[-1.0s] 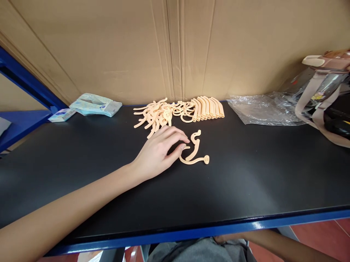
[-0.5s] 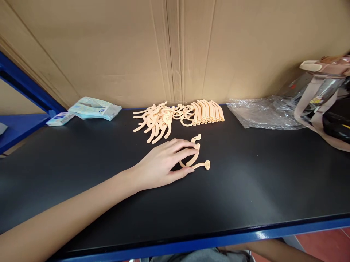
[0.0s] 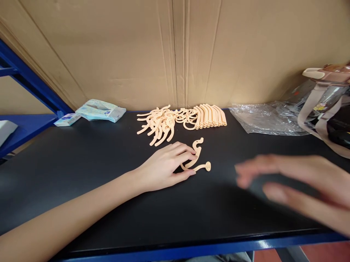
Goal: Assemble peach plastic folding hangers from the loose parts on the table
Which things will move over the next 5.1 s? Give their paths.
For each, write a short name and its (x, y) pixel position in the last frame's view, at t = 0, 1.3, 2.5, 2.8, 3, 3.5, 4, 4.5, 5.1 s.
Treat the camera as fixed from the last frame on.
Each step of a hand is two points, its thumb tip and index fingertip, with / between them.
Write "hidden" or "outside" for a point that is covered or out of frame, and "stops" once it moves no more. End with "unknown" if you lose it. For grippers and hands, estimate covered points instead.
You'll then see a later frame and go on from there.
short notched peach hanger piece: (172, 131) (171, 132) (196, 158) stops
left hand: (194, 172)/(196, 164) (169, 137)/(164, 142) (183, 154)/(176, 162) (181, 153)/(177, 162) (181, 152)/(177, 162) (181, 152)/(178, 161) (181, 152)/(177, 161) (181, 153)/(177, 162) (184, 155)/(183, 161)

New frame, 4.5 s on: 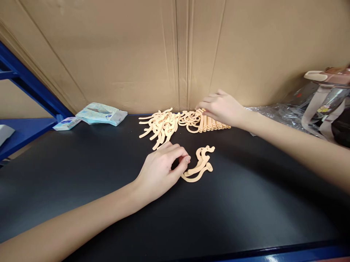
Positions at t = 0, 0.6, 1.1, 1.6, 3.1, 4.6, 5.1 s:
peach hanger hook: (195, 179) (195, 179) (195, 179) (195, 179) (204, 192) (203, 184) (198, 177)
short notched peach hanger piece: (199, 162) (199, 162) (199, 162) (199, 162) (209, 174) stops
short notched peach hanger piece: (203, 164) (203, 164) (203, 164) (203, 164) (217, 176) (221, 176) (221, 176)
long peach hanger arm: hidden hidden hidden (211, 114) (200, 147) (207, 148) (207, 148)
long peach hanger arm: hidden hidden hidden (214, 113) (201, 143) (208, 145) (208, 145)
left hand: (187, 157)/(184, 167) (191, 160)/(190, 167) (190, 161)/(190, 167) (191, 162)/(190, 168) (202, 187)/(211, 171) (202, 180)/(200, 172) (199, 171)/(200, 168)
right hand: (204, 110)/(199, 111) (227, 119)/(218, 117) (215, 111)/(215, 116) (208, 110)/(209, 110) (203, 146)/(196, 133) (220, 172)/(220, 176) (216, 180)/(206, 173)

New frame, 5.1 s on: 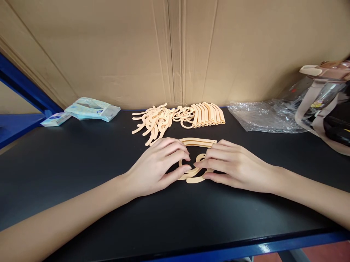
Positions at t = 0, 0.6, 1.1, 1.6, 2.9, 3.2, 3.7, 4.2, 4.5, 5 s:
peach hanger hook: (189, 172) (190, 166) (217, 126) (220, 121) (213, 129) (213, 129) (211, 132) (210, 131) (209, 132) (208, 136)
long peach hanger arm: (197, 144) (197, 145) (193, 148) (196, 146) (180, 181) (177, 185) (172, 166) (180, 162) (184, 165) (184, 162)
left hand: (189, 167)/(190, 164) (181, 149)/(185, 150) (181, 154)/(182, 151) (175, 146)/(174, 149) (181, 144)/(176, 143) (183, 149)/(178, 152) (181, 166)/(176, 167) (184, 165)/(189, 162) (188, 168)/(196, 165) (186, 166)/(194, 164)
right hand: (206, 175)/(196, 168) (209, 161)/(203, 162) (217, 136)/(219, 140) (218, 129)/(220, 139) (214, 132)/(211, 136) (213, 133)/(210, 134) (209, 139)/(211, 134) (209, 142)/(203, 130) (209, 143)/(202, 134) (208, 147)/(202, 137)

